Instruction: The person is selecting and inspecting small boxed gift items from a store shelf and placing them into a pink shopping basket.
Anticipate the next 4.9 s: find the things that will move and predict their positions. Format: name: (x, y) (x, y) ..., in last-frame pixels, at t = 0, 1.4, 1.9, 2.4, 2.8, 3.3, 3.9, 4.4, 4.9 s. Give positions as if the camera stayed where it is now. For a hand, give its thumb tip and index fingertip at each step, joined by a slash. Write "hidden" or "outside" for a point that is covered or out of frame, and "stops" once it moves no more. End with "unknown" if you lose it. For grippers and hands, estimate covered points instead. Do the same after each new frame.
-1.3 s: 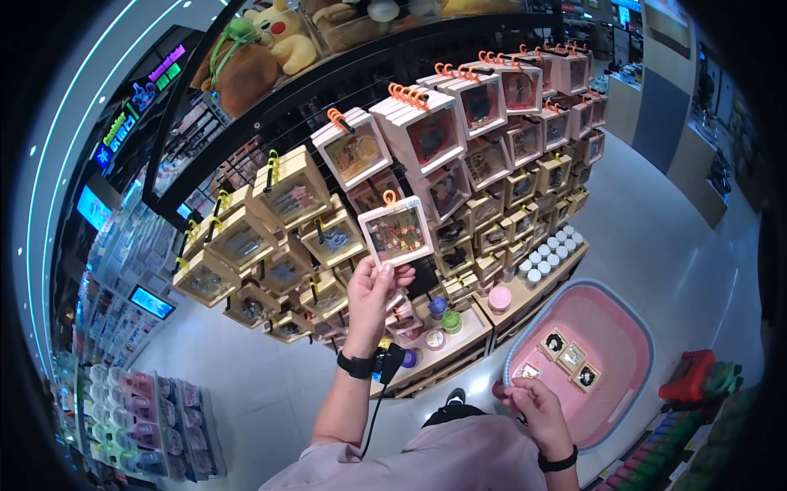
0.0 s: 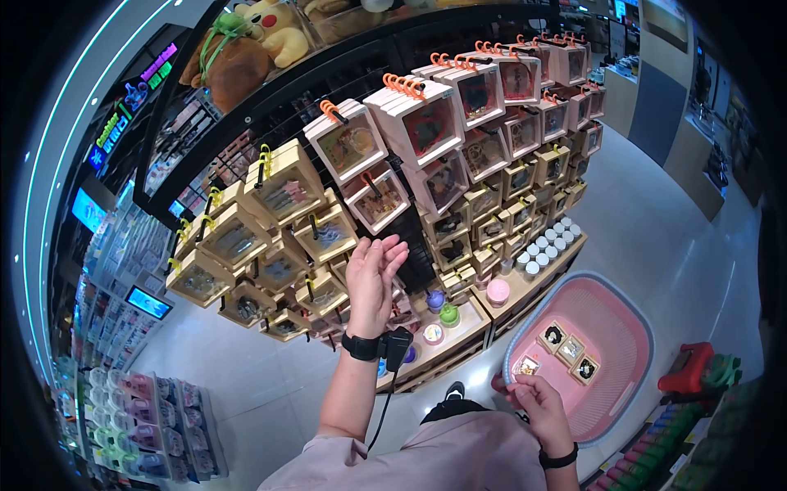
pink-framed box with bright red ornaments: (528, 367) hidden hidden hidden (542, 354) (543, 342) (496, 331) (394, 233) (385, 212)
left hand: (375, 241)/(379, 234) (404, 387)/(400, 381) (413, 391)/(409, 385) (416, 397)/(413, 392) (439, 385)/(435, 374) (523, 387)/(525, 348) (476, 355)/(478, 334) (379, 260)/(375, 236) (373, 237)/(369, 219)
right hand: (520, 390)/(517, 380) (527, 343)/(520, 351) (520, 348)/(524, 360) (523, 346)/(516, 352) (548, 342)/(543, 348) (550, 348)/(543, 337) (530, 378)/(539, 351) (518, 378)/(514, 369) (526, 373)/(519, 365)

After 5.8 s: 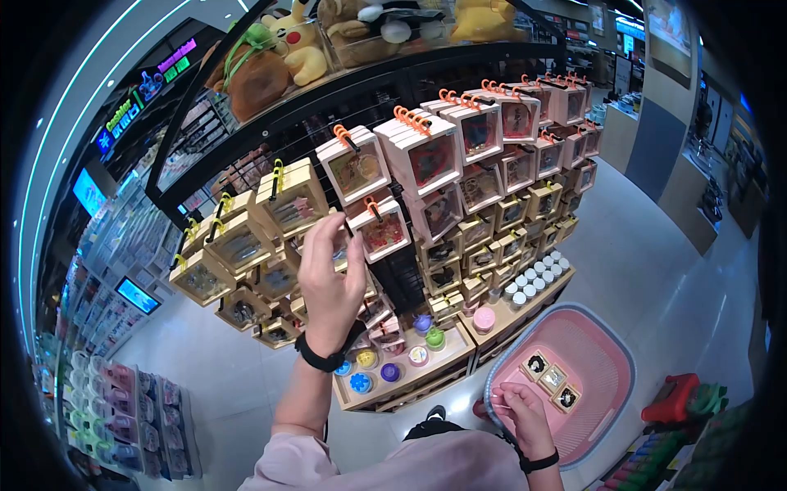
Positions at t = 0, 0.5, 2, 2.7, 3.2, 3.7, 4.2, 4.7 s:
pink-framed box with gold and green accessories: (357, 171) (360, 172) (364, 179) (364, 178) (368, 184) stops
left hand: (354, 236)/(342, 214) (339, 159)/(327, 147) (327, 157)/(328, 150) (330, 158)/(326, 148) (344, 173)/(333, 166) (331, 157)/(324, 136) (453, 399)/(460, 382) (366, 455)/(361, 450)
right hand: (507, 393)/(503, 387) (512, 393)/(504, 390) (515, 397)/(507, 394) (514, 401)/(506, 398) (513, 403)/(505, 400) (517, 407)/(509, 401) (584, 389)/(578, 390) (563, 399)/(578, 404)

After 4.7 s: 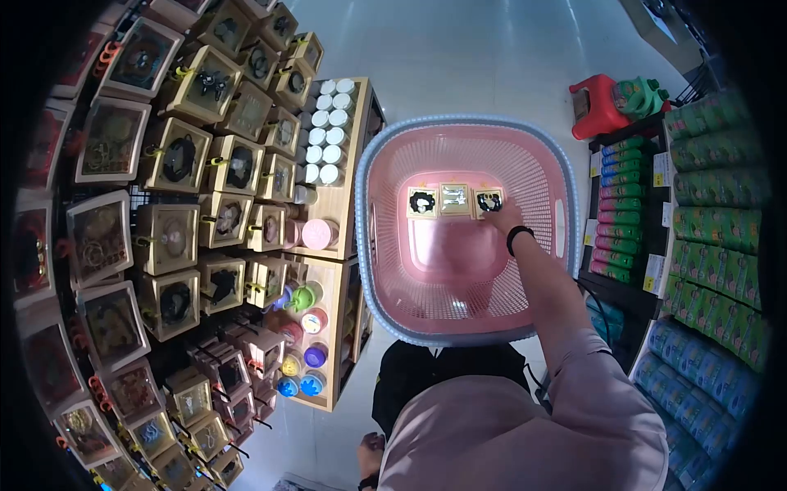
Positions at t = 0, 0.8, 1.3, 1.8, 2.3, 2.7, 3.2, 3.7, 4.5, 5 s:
yellow-framed box with black scrunchie: (488, 203) (486, 199) (483, 190) (496, 338) (451, 427) (405, 437) (408, 445) (414, 441) (253, 427) (200, 413)
left hand: (381, 438)/(375, 435) (356, 451)/(354, 451) (369, 431)/(364, 429) (380, 395)/(364, 379) (457, 456)/(428, 412) (382, 443)/(382, 396) (379, 447)/(384, 409) (388, 434)/(386, 401) (265, 424)/(260, 405) (215, 410)/(208, 395)
right hand: (484, 216)/(507, 204) (469, 212)/(503, 193) (473, 197)/(477, 193) (561, 325)/(463, 315) (463, 459)/(464, 365) (452, 437)/(453, 393) (450, 425)/(427, 402) (458, 422)/(435, 397) (426, 412)/(413, 391) (431, 410)/(418, 390)

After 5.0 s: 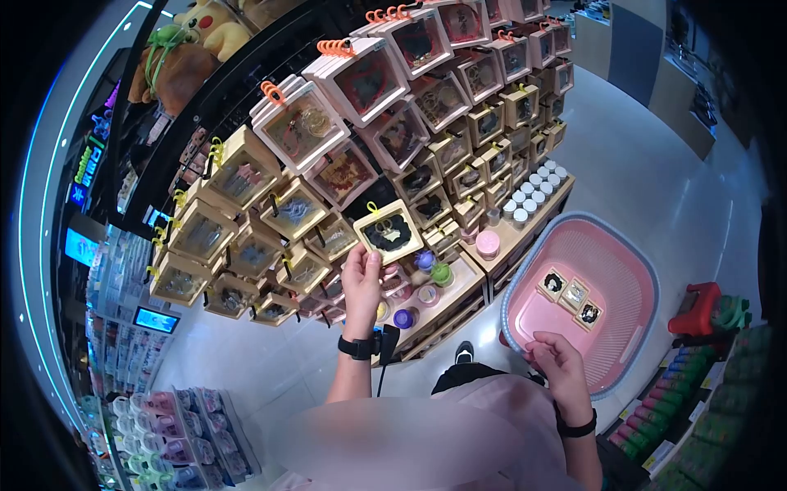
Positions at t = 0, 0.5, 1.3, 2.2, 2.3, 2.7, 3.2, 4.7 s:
yellow-framed box with black scrunchie: (389, 233) (385, 235) (375, 207) (367, 201) stops
left hand: (374, 251)/(374, 241) (372, 254)/(374, 246) (367, 226)/(368, 226) (478, 309)/(471, 279) (510, 333)/(516, 309) (518, 353)/(516, 342) (523, 339)/(520, 323) (536, 350)/(532, 328)
right hand: (538, 349)/(534, 337) (533, 349)/(530, 337) (536, 348)/(530, 338) (514, 352)/(526, 325) (490, 359)/(509, 329) (472, 372)/(507, 352) (491, 355)/(511, 325) (467, 387)/(492, 333)

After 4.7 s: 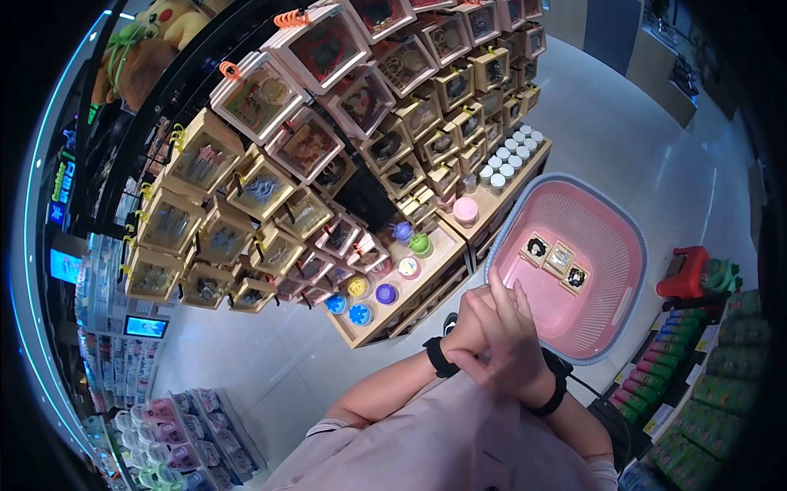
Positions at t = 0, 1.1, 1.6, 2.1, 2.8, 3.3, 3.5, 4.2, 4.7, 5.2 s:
left hand: (524, 313)/(518, 290) (520, 330)/(522, 310) (519, 312)/(518, 290) (508, 328)/(502, 318) (517, 333)/(514, 327) (512, 330)/(512, 325) (512, 336)/(513, 328) (517, 344)/(521, 332) (522, 346)/(526, 334) (503, 482)/(533, 471)
right hand: (453, 356)/(474, 296) (464, 355)/(474, 309) (497, 325)/(514, 289) (487, 328)/(506, 324) (491, 323)/(507, 293) (487, 322)/(500, 292) (488, 324)/(504, 292) (489, 327)/(502, 302) (493, 325)/(496, 303) (595, 342)/(503, 351)

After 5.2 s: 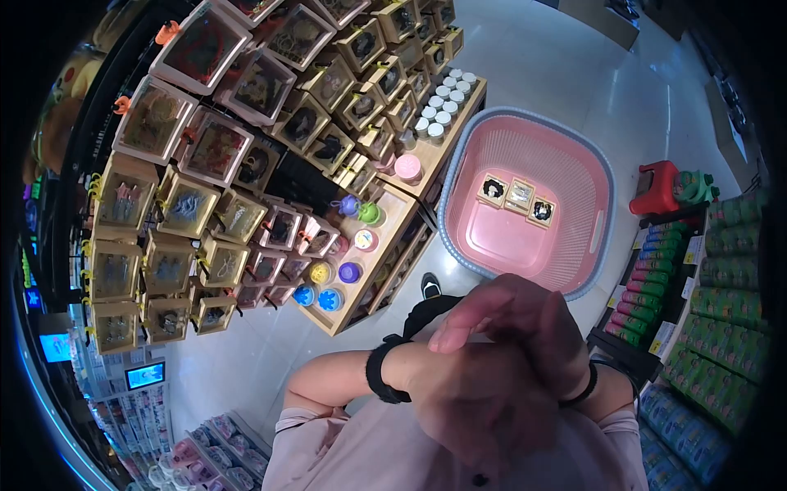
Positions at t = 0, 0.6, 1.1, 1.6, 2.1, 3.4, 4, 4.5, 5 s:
left hand: (491, 467)/(526, 445) (561, 412)/(556, 379) (552, 431)/(567, 390) (546, 404)/(548, 381) (532, 435)/(591, 353) (405, 267)/(415, 240) (438, 249)/(442, 223) (457, 280)/(454, 259) (470, 292)/(465, 279)
right hand: (563, 290)/(453, 318) (507, 250)/(469, 272) (518, 264)/(482, 280) (515, 251)/(484, 261) (497, 276)/(468, 274) (457, 294)/(440, 284) (600, 169)/(564, 163) (536, 212)/(555, 204) (533, 209)/(557, 200)

